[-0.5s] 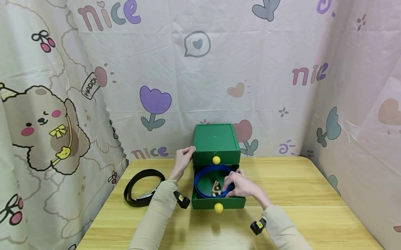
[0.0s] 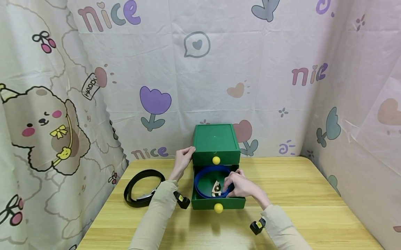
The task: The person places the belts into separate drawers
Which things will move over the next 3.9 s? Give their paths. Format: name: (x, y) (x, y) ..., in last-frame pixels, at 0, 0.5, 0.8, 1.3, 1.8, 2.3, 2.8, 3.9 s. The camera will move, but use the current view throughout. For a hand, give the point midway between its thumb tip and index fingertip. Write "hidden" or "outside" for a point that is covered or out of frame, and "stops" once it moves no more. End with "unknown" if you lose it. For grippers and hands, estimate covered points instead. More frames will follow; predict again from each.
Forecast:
right hand: (223, 198) (223, 199) (223, 199) (220, 198) (219, 189) (222, 182) (225, 187) (220, 203)

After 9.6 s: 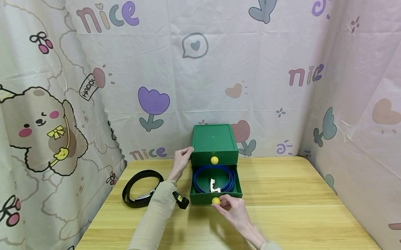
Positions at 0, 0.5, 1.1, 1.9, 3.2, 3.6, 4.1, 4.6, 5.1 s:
green drawer with yellow knob: (216, 194) (216, 193) (216, 192) (216, 190) (216, 186) (216, 185) (216, 184) (216, 182) (215, 180)
right hand: (212, 207) (211, 205) (211, 203) (211, 201) (211, 196) (212, 194) (211, 192) (211, 189) (211, 187)

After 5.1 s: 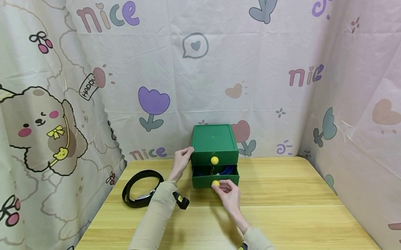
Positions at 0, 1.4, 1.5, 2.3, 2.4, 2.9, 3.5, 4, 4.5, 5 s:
green drawer with yellow knob: (216, 180) (215, 176) (215, 176) (214, 174) stops
right hand: (211, 187) (211, 180) (211, 180) (210, 178) (210, 177) (211, 176) stops

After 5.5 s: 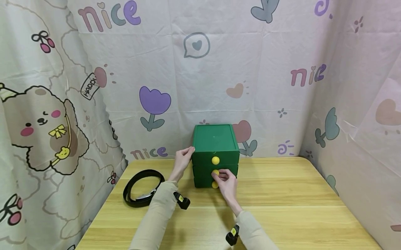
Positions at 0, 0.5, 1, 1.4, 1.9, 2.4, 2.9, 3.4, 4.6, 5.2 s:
left hand: (189, 148) (189, 148) (183, 148) (187, 164) (201, 183) (211, 188) (212, 186) (213, 187) (213, 192) (214, 194)
right hand: (211, 174) (212, 174) (233, 165) (242, 146) (233, 144) stops

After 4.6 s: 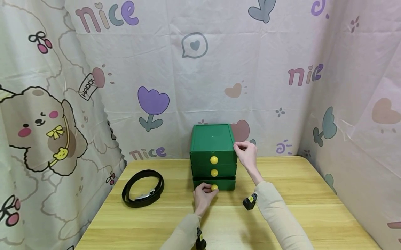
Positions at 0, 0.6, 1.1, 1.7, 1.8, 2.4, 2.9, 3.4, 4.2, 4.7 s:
green drawer with yellow knob: (214, 184) (214, 185) (214, 187) (215, 188) (215, 188) (214, 190) (215, 191) (215, 192) (215, 195) (216, 197)
left hand: (212, 191) (213, 194) (213, 196) (213, 199) (213, 199) (213, 202) (213, 204) (214, 206) (214, 211) (214, 213)

